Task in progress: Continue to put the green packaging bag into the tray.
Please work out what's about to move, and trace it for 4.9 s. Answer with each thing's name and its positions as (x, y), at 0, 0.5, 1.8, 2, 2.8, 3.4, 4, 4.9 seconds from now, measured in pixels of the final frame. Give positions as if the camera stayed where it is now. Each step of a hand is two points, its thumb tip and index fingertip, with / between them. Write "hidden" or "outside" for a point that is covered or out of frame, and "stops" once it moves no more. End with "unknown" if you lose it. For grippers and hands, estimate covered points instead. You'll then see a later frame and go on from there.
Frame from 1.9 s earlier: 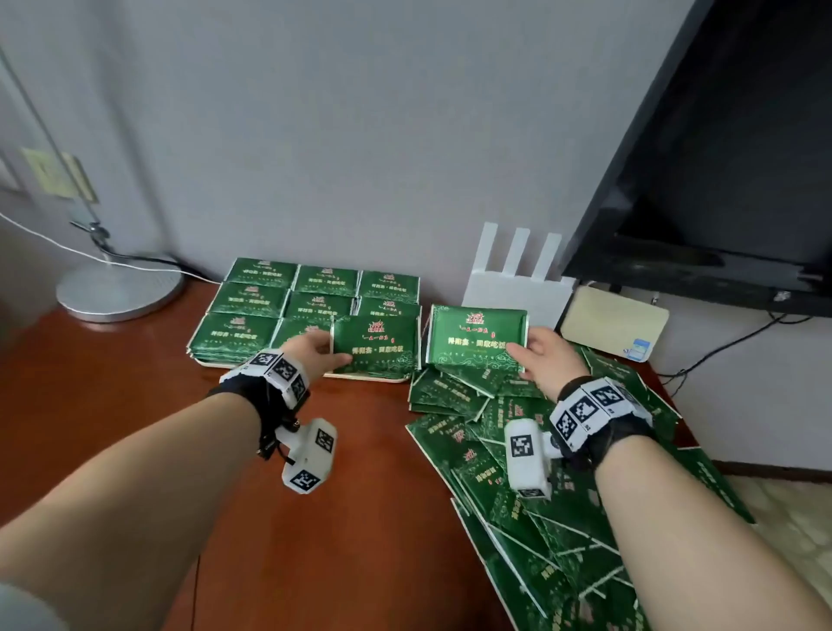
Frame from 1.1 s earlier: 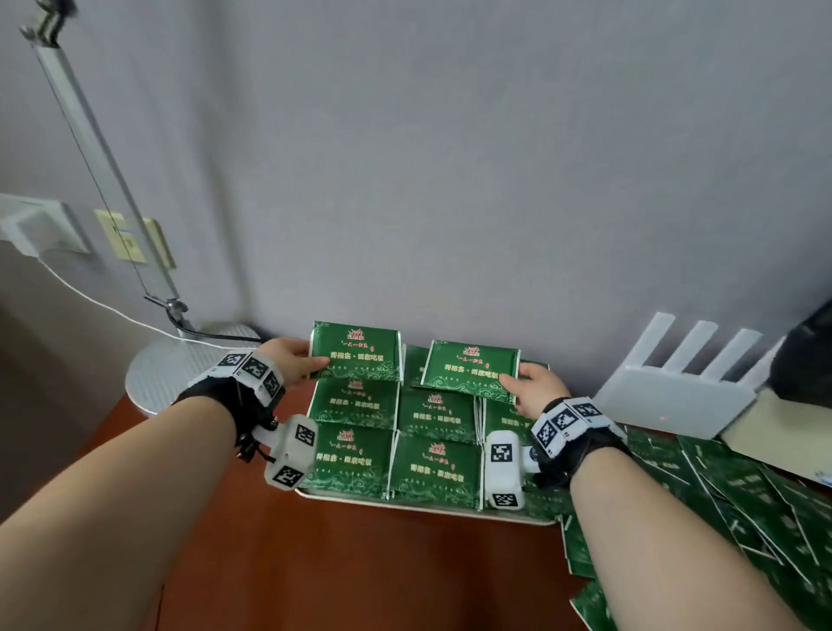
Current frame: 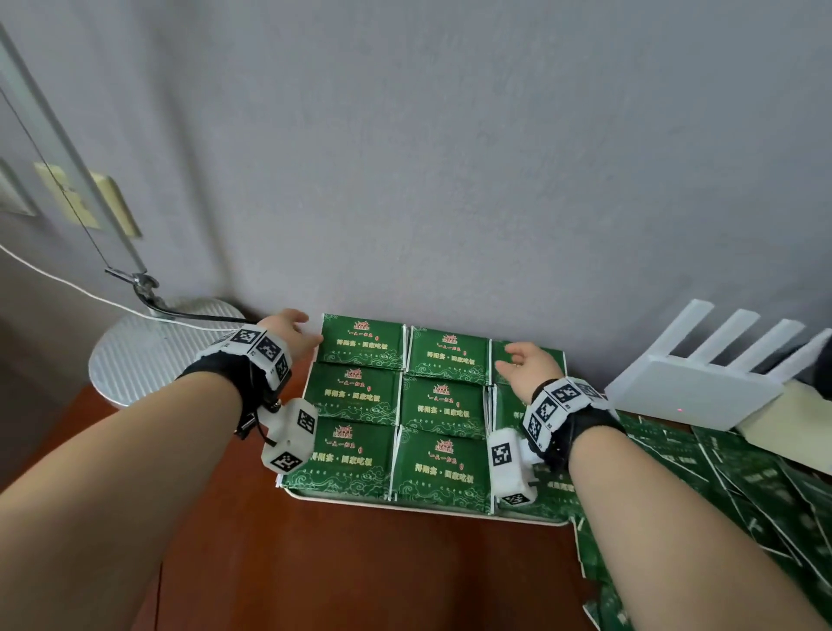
left hand: (321, 335)/(305, 318) (542, 509)/(521, 419) outside outside outside outside outside outside
right hand: (497, 362)/(506, 348) (772, 574)/(780, 486) outside outside outside outside outside outside

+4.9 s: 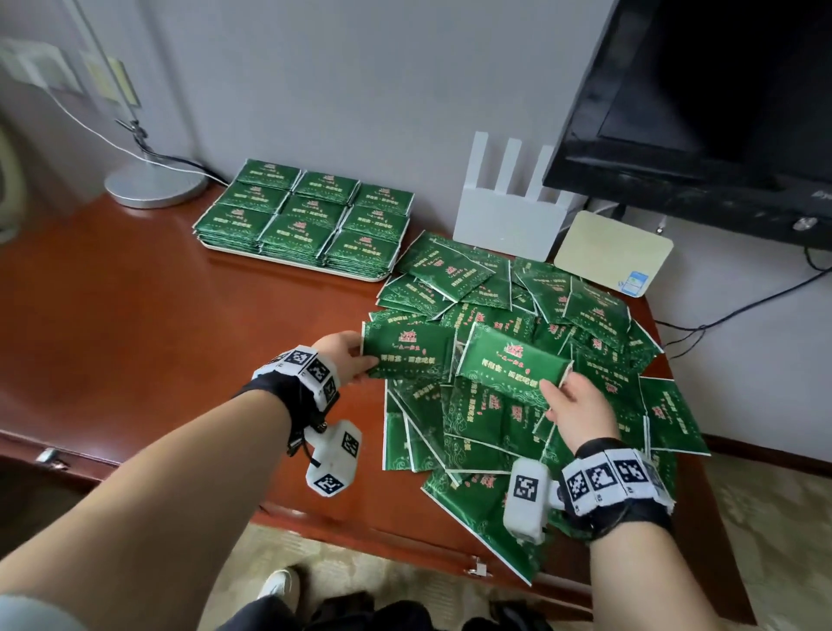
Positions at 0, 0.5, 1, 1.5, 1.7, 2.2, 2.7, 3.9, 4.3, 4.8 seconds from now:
green packaging bag: (408, 349) (289, 238) (210, 177) (244, 190) (248, 195) (255, 195) stops
green packaging bag: (512, 364) (382, 260) (306, 194) (313, 200) (309, 205) stops
green packaging bag: (481, 518) (481, 518) (481, 518) (481, 518) (481, 518) (481, 518) (481, 518) (481, 518) (486, 524) (494, 504)
green packaging bag: hidden hidden hidden hidden hidden hidden hidden (573, 444) (580, 471) (590, 481)
left hand: (374, 358)/(372, 353) (250, 234)/(251, 235) (170, 174)/(176, 180) (215, 181)/(215, 181) (218, 186)/(217, 186) (218, 194)/(221, 192) (222, 184)/(216, 176) (390, 404)/(407, 390) (439, 534)/(468, 488) (471, 521)/(484, 508)
right hand: (540, 381)/(539, 393) (410, 272)/(412, 277) (328, 200)/(340, 199) (332, 195)/(347, 198) (335, 204)/(343, 203) (342, 207)/(344, 206) (334, 189)/(342, 187) (485, 476)/(499, 440) (574, 487)/(604, 451) (604, 523)/(648, 485)

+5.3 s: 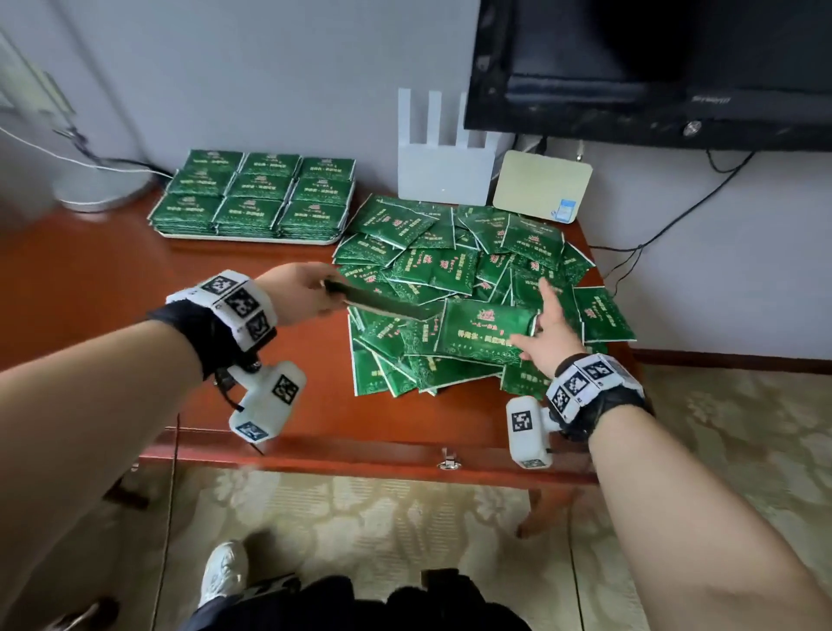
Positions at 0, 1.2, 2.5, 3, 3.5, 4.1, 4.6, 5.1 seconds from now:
green packaging bag: (377, 302) (325, 325) (198, 164) (205, 151) (212, 159) stops
green packaging bag: (485, 332) (419, 323) (302, 138) (320, 158) (326, 167) stops
left hand: (341, 304)/(356, 296) (300, 310)/(307, 304) (178, 160)/(171, 166) (183, 143)/(183, 148) (187, 158)/(186, 157) (182, 138)/(169, 132) (239, 166)/(242, 144) (379, 316)/(387, 305)
right hand: (516, 339)/(540, 276) (448, 317)/(453, 325) (326, 150)/(334, 160) (340, 161)/(345, 167) (351, 170)/(356, 172) (346, 159)/(362, 156) (373, 160)/(393, 140) (448, 335)/(460, 311)

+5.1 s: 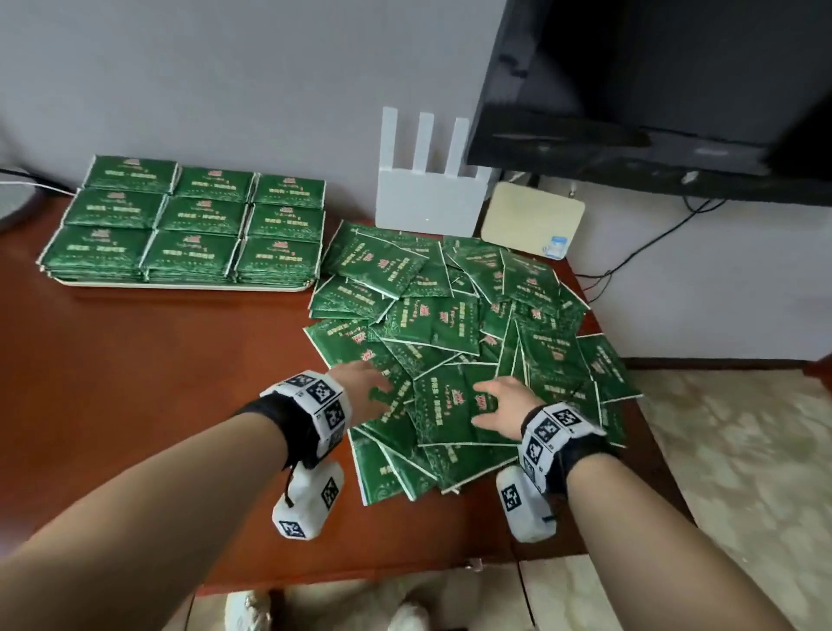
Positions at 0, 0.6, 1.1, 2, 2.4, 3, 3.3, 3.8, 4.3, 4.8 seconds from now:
green packaging bag: hidden (391, 437) (291, 452) (259, 455) (270, 453) (205, 424) (178, 388) (157, 339) (180, 331) (187, 317)
green packaging bag: (458, 403) (444, 402) (370, 428) (370, 423) (361, 421) (353, 391) (309, 348) (292, 344) (290, 333) (283, 317)
left hand: (392, 405)/(394, 383) (384, 438)/(368, 412) (265, 430)/(209, 407) (202, 465)/(154, 419) (236, 483)/(210, 423) (167, 409)/(181, 368) (140, 383)/(152, 355) (125, 326)/(128, 322) (130, 322)/(144, 306) (138, 324)/(144, 312)
right hand: (471, 419)/(475, 382) (464, 421)/(443, 404) (446, 415)/(414, 386) (403, 417)/(397, 378) (407, 403)/(395, 379) (376, 361)/(366, 355) (345, 325)/(336, 321) (305, 356)/(315, 335) (307, 340)/(315, 324) (302, 320)/(311, 315)

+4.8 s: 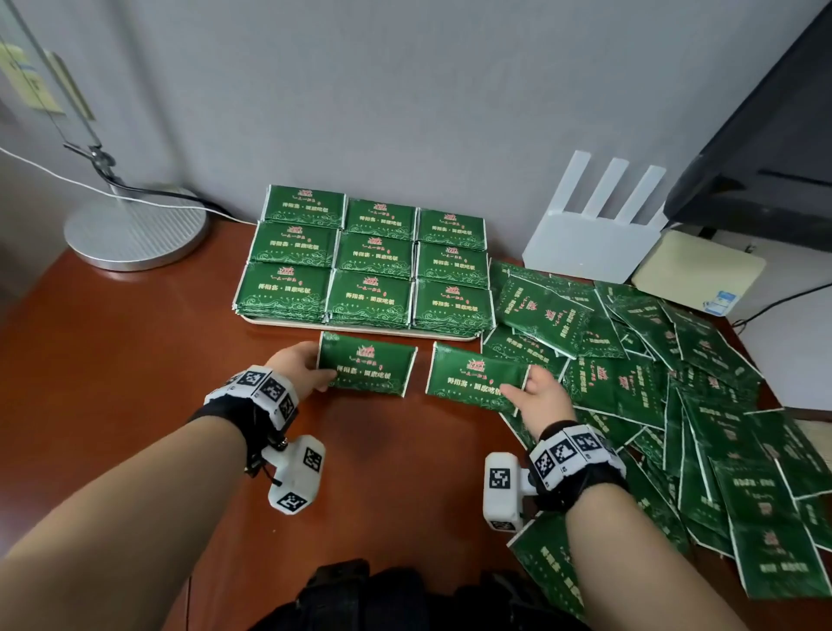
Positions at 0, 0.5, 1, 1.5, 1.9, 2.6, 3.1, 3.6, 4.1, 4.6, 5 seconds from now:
green packaging bag: (367, 363) (269, 283) (283, 286) stops
green packaging bag: (477, 377) (412, 297) (375, 295) stops
green packaging bag: (549, 562) (549, 562) (549, 562) (549, 562) (549, 562) (549, 562) (577, 532) (623, 498) (621, 509) (599, 509) (594, 504)
green packaging bag: (770, 527) (770, 527) (770, 527) (770, 527) (770, 527) (770, 527) (770, 527) (751, 521) (769, 526) (739, 503) (752, 499)
left hand: (332, 373)/(331, 357) (240, 288)/(232, 288) (240, 293)/(235, 288) (239, 292)/(233, 287) (255, 278)/(231, 259) (537, 474)/(522, 449) (571, 543)/(544, 509) (619, 497)/(588, 448) (601, 508)/(588, 487) (578, 525)/(560, 505) (560, 512)/(544, 489)
right hand: (503, 384)/(507, 377) (440, 291)/(448, 279) (400, 297)/(402, 286) (394, 295)/(395, 283) (436, 291)/(438, 277) (673, 495)/(667, 453) (689, 505)/(698, 449) (778, 536)/(790, 484) (778, 517)/(776, 469) (744, 516)/(737, 498) (754, 495)/(748, 500)

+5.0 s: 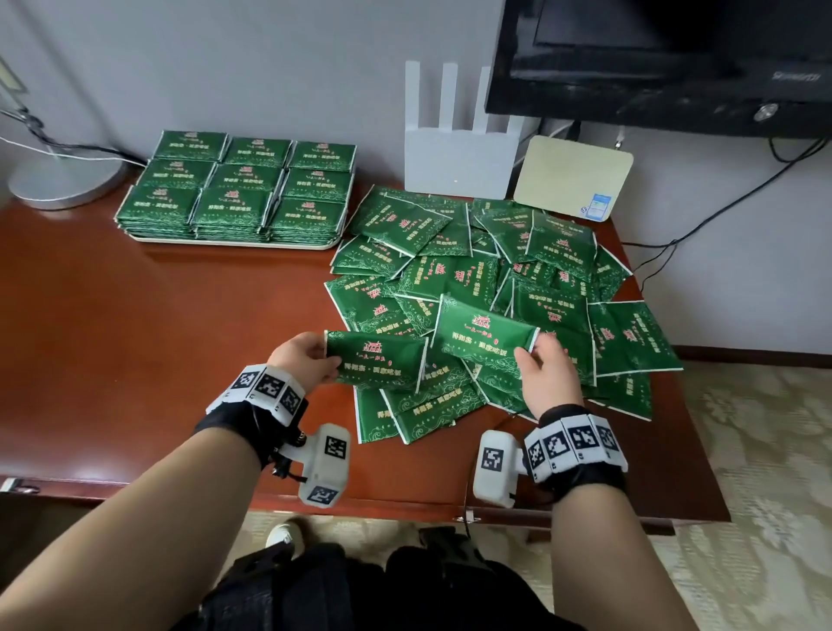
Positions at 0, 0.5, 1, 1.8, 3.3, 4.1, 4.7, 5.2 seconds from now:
green packaging bag: (376, 360) (264, 258) (145, 161) (166, 167) stops
green packaging bag: (484, 336) (398, 237) (322, 171) (319, 186) stops
green packaging bag: (433, 401) (433, 401) (433, 401) (433, 401) (433, 401) (390, 381) (385, 382) (390, 375)
green packaging bag: hidden hidden hidden hidden (500, 301) (507, 347) (503, 348) (491, 341)
left hand: (334, 361)/(332, 348) (229, 260)/(227, 261) (119, 164)/(119, 172) (136, 168)/(133, 164) (289, 235)/(300, 222) (380, 395)/(370, 359) (343, 390)/(328, 369) (355, 387)/(333, 354)
right hand: (518, 347)/(523, 356) (430, 233)/(434, 248) (332, 158)/(341, 175) (325, 176)/(348, 166) (485, 282)/(513, 258) (526, 359)/(533, 352) (529, 356)/(548, 316) (516, 341)/(511, 322)

